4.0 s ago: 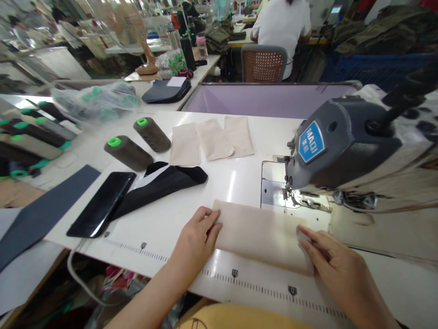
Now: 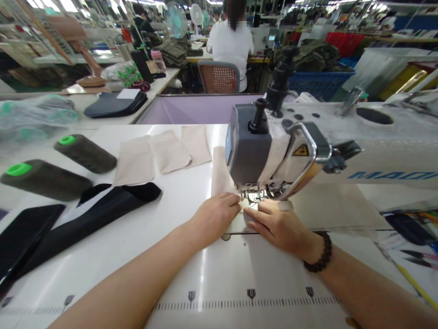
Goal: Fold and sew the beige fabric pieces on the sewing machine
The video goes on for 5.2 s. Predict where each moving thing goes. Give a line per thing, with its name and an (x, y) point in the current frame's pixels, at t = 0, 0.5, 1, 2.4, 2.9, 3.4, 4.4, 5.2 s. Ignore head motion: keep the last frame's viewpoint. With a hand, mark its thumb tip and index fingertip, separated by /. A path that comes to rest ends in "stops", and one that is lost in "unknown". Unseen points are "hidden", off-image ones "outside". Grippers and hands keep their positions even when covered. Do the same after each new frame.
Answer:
beige fabric piece: (226, 185) (222, 175) (218, 172) (204, 220) (202, 211) (207, 190) (188, 177) (225, 188)
left hand: (241, 212)/(239, 214) (236, 202)/(237, 204) (237, 201)/(237, 204) (242, 238)/(234, 243) (234, 231)/(235, 236) (234, 212)/(242, 204) (182, 175)/(196, 155) (236, 213)/(234, 206)
right hand: (250, 221)/(244, 212) (248, 217)/(244, 205) (249, 216)/(246, 207) (252, 237)/(249, 233) (249, 237)/(247, 229) (249, 215)/(244, 205) (251, 216)/(247, 208) (248, 225)/(245, 215)

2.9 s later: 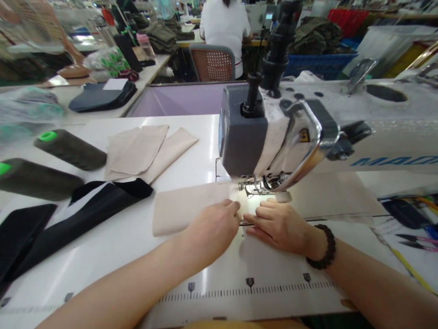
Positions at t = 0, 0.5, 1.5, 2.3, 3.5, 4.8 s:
beige fabric piece: (198, 205) (203, 184) (184, 167) (222, 180) (220, 175) (200, 209)
left hand: (232, 224)/(234, 228) (232, 205)/(240, 196) (175, 169)/(189, 147) (234, 206)/(231, 199) unknown
right hand: (247, 229)/(245, 221) (246, 207)/(242, 197) (249, 208)/(244, 200) (246, 217)/(242, 207) (246, 209)/(242, 199) (248, 211)/(245, 209)

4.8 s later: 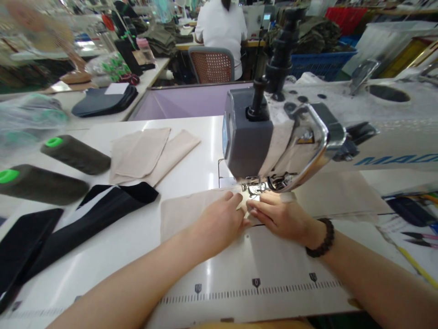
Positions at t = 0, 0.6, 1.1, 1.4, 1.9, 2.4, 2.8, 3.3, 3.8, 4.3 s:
beige fabric piece: (204, 210) (206, 199) (206, 181) (207, 179) (197, 146) stops
beige fabric piece: (337, 193) (337, 193) (337, 193) (337, 193) (337, 193) (330, 194) (383, 282) (224, 295) (220, 254) (216, 243)
left hand: (249, 222)/(240, 226) (239, 219)/(243, 221) (238, 200)/(243, 198) (236, 200)/(239, 195) (227, 210)/(232, 196) (224, 265)/(239, 246) (270, 278)/(299, 256) (179, 279)/(188, 284) (177, 251)/(176, 223) (179, 246)/(186, 231)
right hand: (253, 212)/(249, 209) (252, 218)/(251, 215) (251, 211)/(247, 199) (252, 211)/(246, 199) (303, 198)/(303, 203) (323, 198)/(320, 205) (365, 283)/(369, 301) outside/(287, 296) (272, 249)/(273, 218) (267, 240)/(259, 231)

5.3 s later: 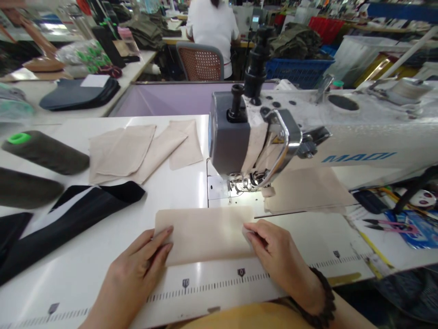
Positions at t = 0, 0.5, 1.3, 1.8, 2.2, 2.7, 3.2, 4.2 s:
beige fabric piece: (204, 235) (205, 234) (203, 234) (195, 241) (191, 242) (189, 241) (190, 238) (196, 229)
left hand: (167, 251)/(170, 235) (168, 249)/(171, 234) (167, 247)/(172, 233) (162, 246)/(171, 232) (162, 248)/(170, 234) (157, 246)/(167, 234) (159, 242)/(169, 231) (166, 238)/(168, 231)
right hand: (250, 232)/(242, 232) (251, 233)/(243, 232) (250, 231)/(242, 234) (247, 236)/(242, 232) (245, 239)/(244, 232) (249, 241)/(246, 233) (248, 240)/(246, 231) (248, 232)/(241, 234)

